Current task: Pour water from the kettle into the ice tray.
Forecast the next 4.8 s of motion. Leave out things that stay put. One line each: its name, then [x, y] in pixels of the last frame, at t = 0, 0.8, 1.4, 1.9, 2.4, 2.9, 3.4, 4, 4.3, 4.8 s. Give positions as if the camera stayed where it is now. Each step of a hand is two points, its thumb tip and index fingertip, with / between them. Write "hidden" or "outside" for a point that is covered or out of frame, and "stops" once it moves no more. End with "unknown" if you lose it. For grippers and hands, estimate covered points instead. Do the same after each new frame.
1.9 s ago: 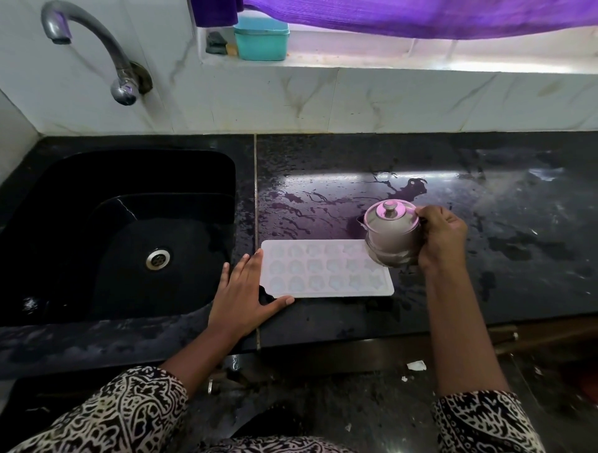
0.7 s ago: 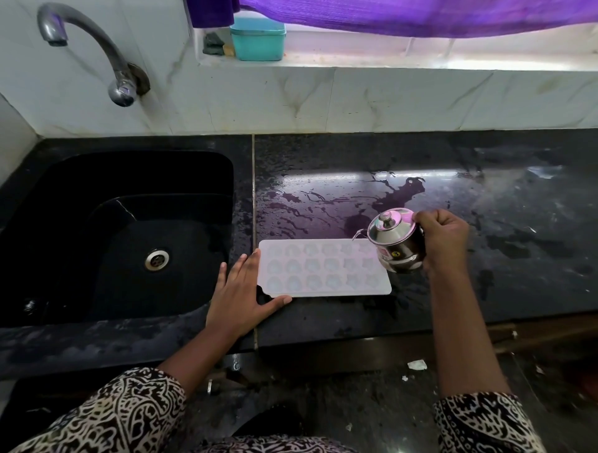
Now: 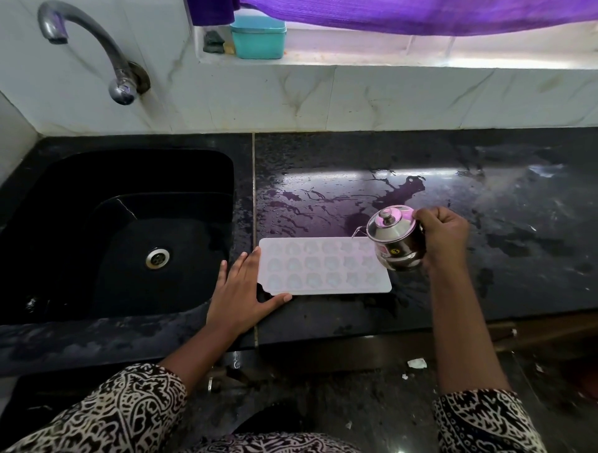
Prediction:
small steel kettle with lid: [395, 237] [406, 237] [411, 243] [410, 244] [409, 243] [412, 243] [414, 233] [342, 240] [316, 242] [311, 246]
right hand: [413, 212]/[425, 223] [426, 214]/[435, 221] [430, 218]/[445, 231] [428, 220]/[439, 232] [428, 219]/[437, 231] [429, 219]/[442, 231] [439, 211]/[450, 216] [359, 215]/[371, 224] [329, 216]/[341, 226] [323, 220]/[332, 230]

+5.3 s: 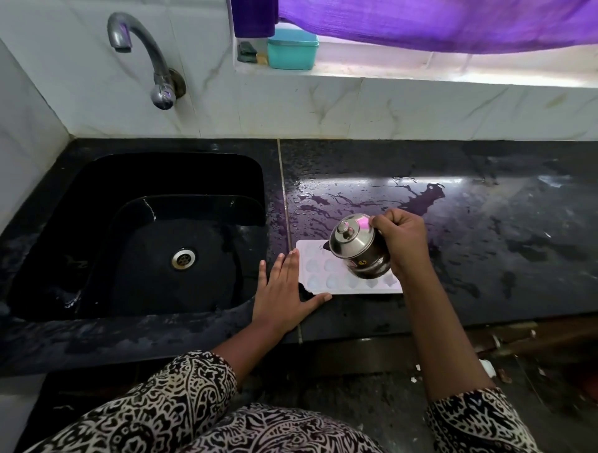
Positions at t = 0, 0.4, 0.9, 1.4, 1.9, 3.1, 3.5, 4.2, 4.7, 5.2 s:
small steel kettle with lid: [359, 246] [360, 243] [365, 240] [375, 241] [381, 252] [383, 248] [385, 249] [401, 249] stops
right hand: [371, 220]/[383, 229] [372, 215]/[384, 226] [378, 212]/[390, 223] [394, 216]/[406, 225] [394, 225]/[409, 237] [397, 222]/[412, 234] [401, 223]/[415, 236] [417, 227]/[432, 238] [416, 228]/[430, 240] [415, 227]/[427, 239]

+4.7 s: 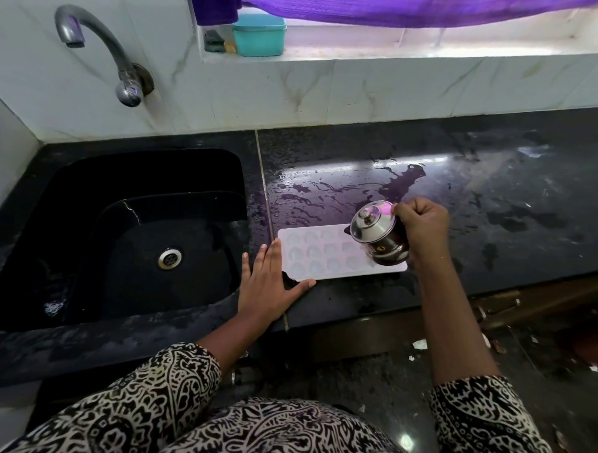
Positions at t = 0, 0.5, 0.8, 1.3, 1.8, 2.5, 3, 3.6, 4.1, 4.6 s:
small steel kettle with lid: [379, 232] [379, 230] [378, 230] [378, 229] [381, 229] [397, 227] [400, 228] [403, 227] stops
right hand: [392, 207]/[406, 217] [390, 205]/[403, 217] [391, 206]/[403, 216] [391, 204]/[400, 213] [397, 204]/[412, 216] [410, 202]/[424, 214] [409, 204]/[426, 214] [414, 203]/[427, 212] [412, 201]/[429, 209] [410, 197]/[431, 206]

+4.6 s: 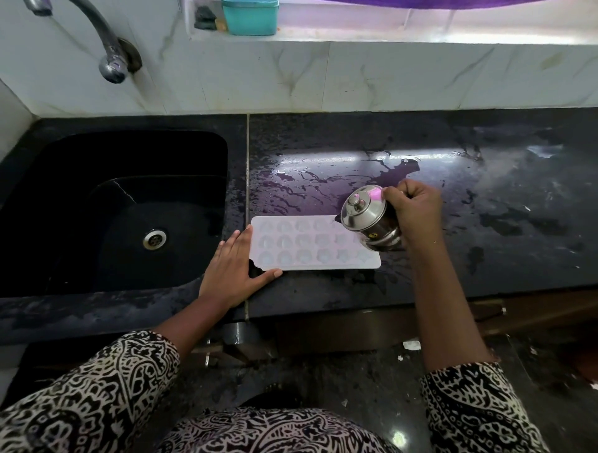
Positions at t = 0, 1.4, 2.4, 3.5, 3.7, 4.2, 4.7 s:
small steel kettle with lid: [370, 218] [386, 223] [387, 221] [405, 226] stops
right hand: [382, 191]/[400, 201] [399, 197]/[412, 208] [401, 195]/[414, 206] [420, 203]/[435, 212] [422, 203]/[435, 214] stops

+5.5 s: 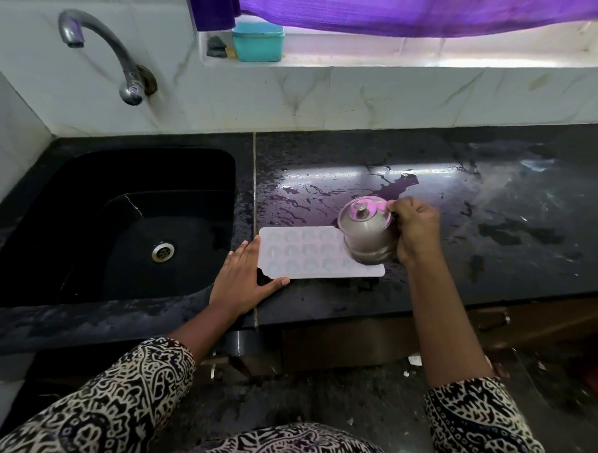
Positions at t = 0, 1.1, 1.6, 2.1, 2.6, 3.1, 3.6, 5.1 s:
small steel kettle with lid: [367, 230] [311, 240] [312, 237] [314, 237] [315, 235] [331, 236] stops
right hand: [385, 204]/[400, 214] [314, 213]/[331, 222] [316, 211]/[331, 219] [319, 208]/[331, 217] [320, 204]/[339, 214] [344, 209]/[358, 217] [340, 215]/[355, 224] [339, 209]/[353, 220]

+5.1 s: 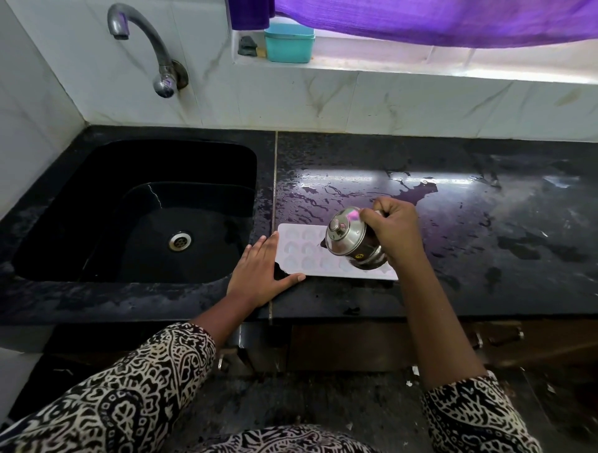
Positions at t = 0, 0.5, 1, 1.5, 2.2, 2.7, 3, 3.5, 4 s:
small steel kettle with lid: [355, 238] [362, 234] [372, 244] [373, 245] [376, 241] [376, 240] [377, 237] [390, 245] [393, 248]
right hand: [362, 210]/[377, 221] [379, 209]/[394, 218] [384, 219]/[400, 230] [381, 218]/[392, 229] [384, 214]/[398, 227] [384, 211]/[399, 224] [393, 210]/[411, 223] [404, 221]/[417, 232] [402, 222]/[419, 235]

